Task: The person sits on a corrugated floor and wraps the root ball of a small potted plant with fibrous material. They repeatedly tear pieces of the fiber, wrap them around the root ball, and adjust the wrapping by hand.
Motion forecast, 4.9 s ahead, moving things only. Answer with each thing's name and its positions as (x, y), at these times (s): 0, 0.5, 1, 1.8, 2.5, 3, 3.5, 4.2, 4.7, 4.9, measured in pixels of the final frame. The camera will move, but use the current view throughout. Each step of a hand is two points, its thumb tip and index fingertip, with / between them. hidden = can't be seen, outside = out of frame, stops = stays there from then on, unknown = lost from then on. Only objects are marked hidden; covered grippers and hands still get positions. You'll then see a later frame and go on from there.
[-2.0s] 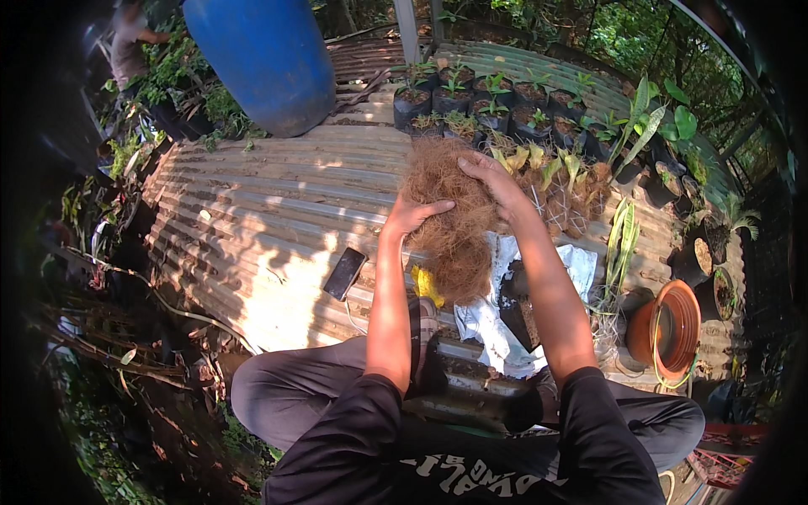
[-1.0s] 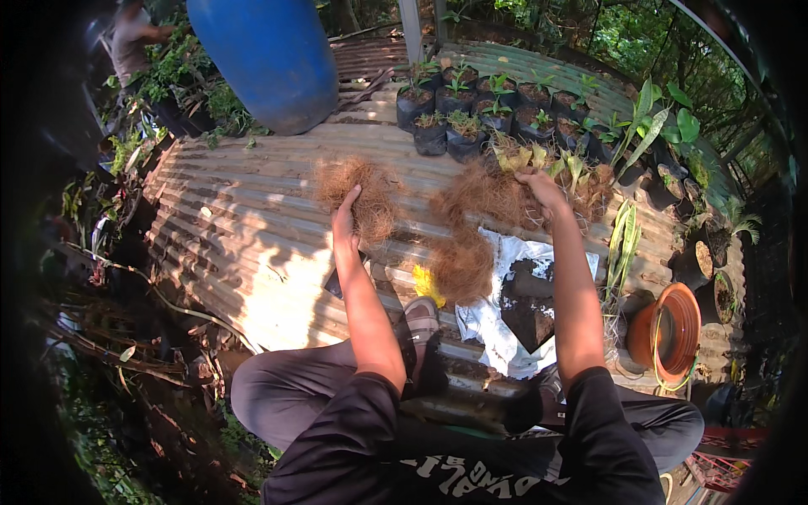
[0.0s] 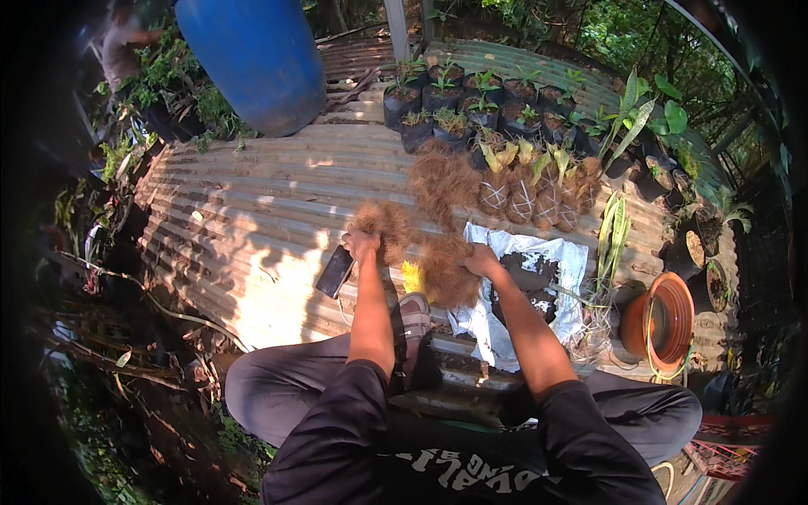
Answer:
small tuft of coconut fiber: (380, 227) (392, 240) stops
round mat of coconut fiber: (447, 270) (494, 222) (539, 220) (553, 254) (553, 231) (550, 253) (552, 263) (540, 238) (553, 249) (561, 250)
left hand: (380, 234)/(348, 227) (402, 187)/(373, 203) (509, 196)/(488, 172) (509, 197)/(487, 185) (516, 208)/(504, 181) (512, 212)/(503, 202) (515, 221)/(506, 200) (513, 213)/(495, 187) (526, 221)/(515, 212) (524, 219)/(510, 210)
right hand: (456, 262)/(467, 254) (511, 208)/(510, 197) (518, 214)/(530, 182) (565, 214)/(570, 197) (567, 212)/(568, 206) (564, 214)/(566, 211) (553, 235)/(556, 222) (564, 226)/(555, 232) (564, 215)/(564, 219) (592, 215)/(591, 221)

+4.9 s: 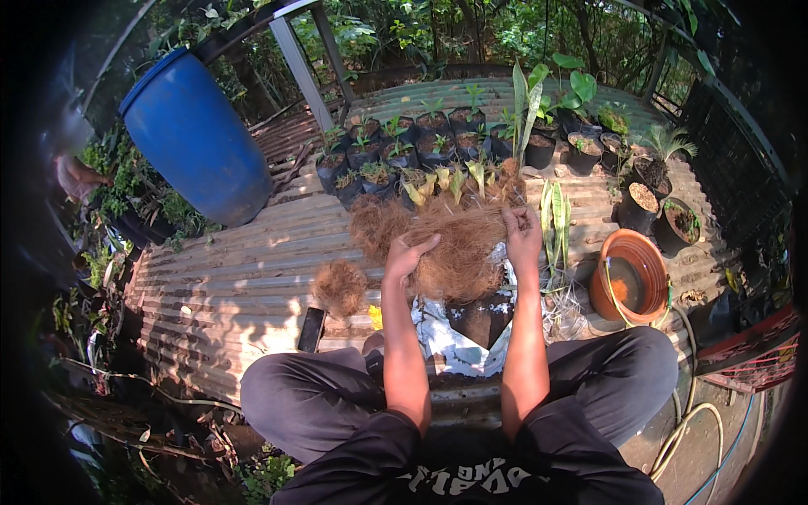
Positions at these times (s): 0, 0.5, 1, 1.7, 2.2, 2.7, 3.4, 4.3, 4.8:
round mat of coconut fiber: (457, 251) (459, 256) (460, 253) (464, 253) (464, 234) (467, 231) (468, 229) (461, 248) (442, 247)
left hand: (441, 237)/(431, 234) (441, 235)/(430, 236) (440, 229)/(432, 226) (451, 238)/(441, 223) (397, 226)/(422, 221) (449, 232)/(431, 212) (446, 225)/(439, 221) (422, 229)/(408, 233) (409, 236)/(419, 220)
right hand: (502, 211)/(505, 216) (483, 222)/(485, 214) (485, 234)/(492, 212) (486, 225)/(497, 208) (485, 225)/(495, 209) (473, 231)/(482, 207) (486, 222)/(495, 207) (480, 243)/(491, 221) (472, 234)/(478, 214)

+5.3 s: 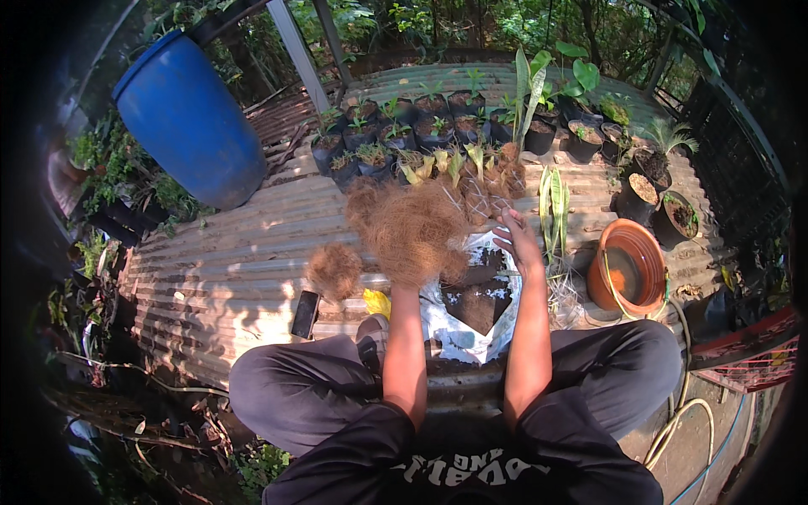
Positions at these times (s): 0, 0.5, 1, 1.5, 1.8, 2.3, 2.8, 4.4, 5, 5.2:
snake plant with soil root ball: (485, 274) (485, 274) (483, 273) (489, 267) (489, 268) (481, 263) hidden (477, 259) (495, 269) (498, 269)
right hand: (506, 214)/(510, 214) (507, 256)/(503, 270) (510, 263)/(499, 264) (498, 250)/(491, 251) (488, 252)/(481, 257) (468, 256)/(473, 251) (469, 255)/(466, 249) (471, 259)/(472, 256) (509, 261)/(494, 260) (515, 252)/(499, 254)

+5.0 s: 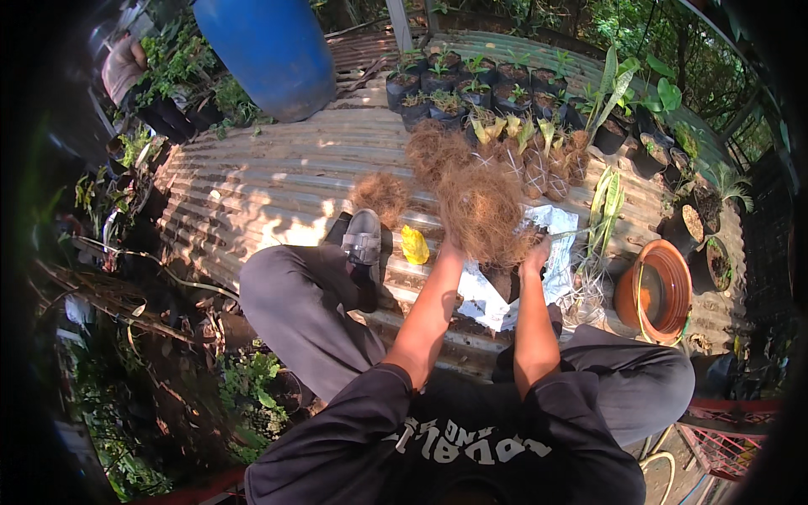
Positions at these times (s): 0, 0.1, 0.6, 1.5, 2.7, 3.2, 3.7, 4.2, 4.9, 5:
snake plant with soil root ball: (534, 239) (538, 239) (538, 239) (535, 234) (474, 214) (473, 212) (470, 212) (474, 209) (483, 211) (483, 211)
right hand: (548, 237)/(534, 232) (557, 231)/(541, 227) (557, 230)/(542, 232) (551, 222)/(535, 221) (488, 247)/(509, 226) (493, 248)/(511, 235) (506, 236)/(527, 242) (534, 210)/(524, 227) (544, 211)/(521, 218) (544, 214)/(523, 224)

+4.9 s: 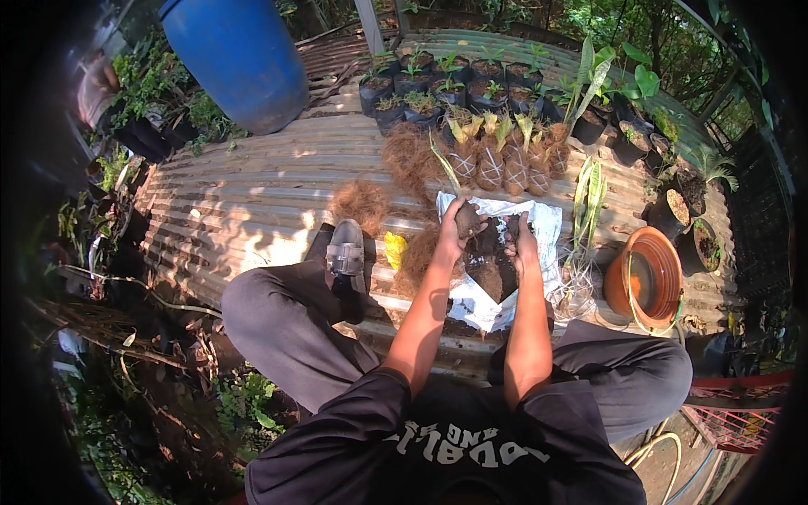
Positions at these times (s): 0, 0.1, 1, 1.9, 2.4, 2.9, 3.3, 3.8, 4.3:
lump of dark soil: (514, 229) (514, 229) (509, 231) (521, 232) (514, 232) (507, 229) (512, 232) (507, 221) (512, 210)
right hand: (526, 212)/(504, 221) (527, 215)/(507, 226) (520, 217)/(510, 219) (532, 215)/(520, 224) (528, 213)/(518, 227) (519, 209)/(506, 217) (530, 211)/(515, 223) (513, 208)/(503, 207) (523, 196)/(514, 193)

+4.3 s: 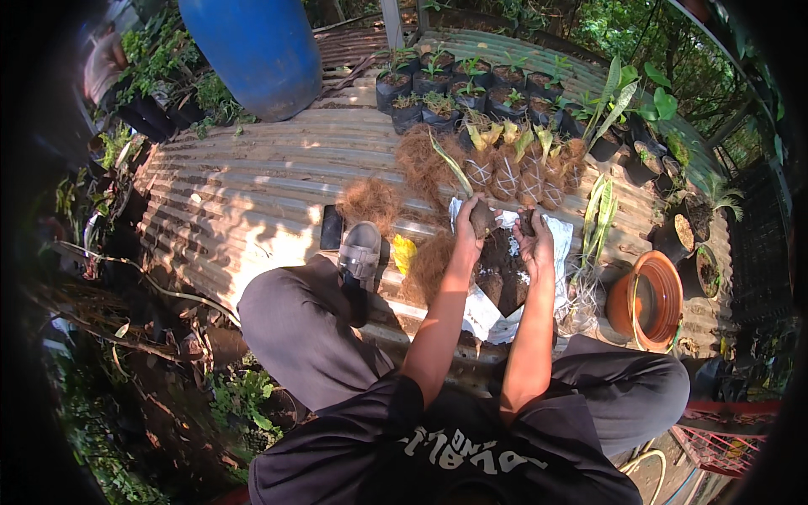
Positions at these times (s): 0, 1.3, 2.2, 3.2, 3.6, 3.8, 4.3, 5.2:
snake plant with soil root ball: (480, 216) (482, 199) (485, 205) (513, 228) (511, 221) (529, 222) (534, 233) (541, 231)
left hand: (473, 197)/(481, 195) (468, 179)/(482, 183) (501, 199)/(493, 197) (529, 226)/(518, 206) (502, 200)/(516, 201) (520, 203)/(527, 205) (540, 217)/(519, 202) (546, 218)/(531, 200)
right hand: (539, 211)/(530, 207) (541, 210)/(525, 206) (521, 216)/(504, 202) (527, 219)/(511, 216) (541, 216)/(519, 212) (555, 221)/(535, 209) (555, 220)/(539, 215) (564, 216)/(546, 211)

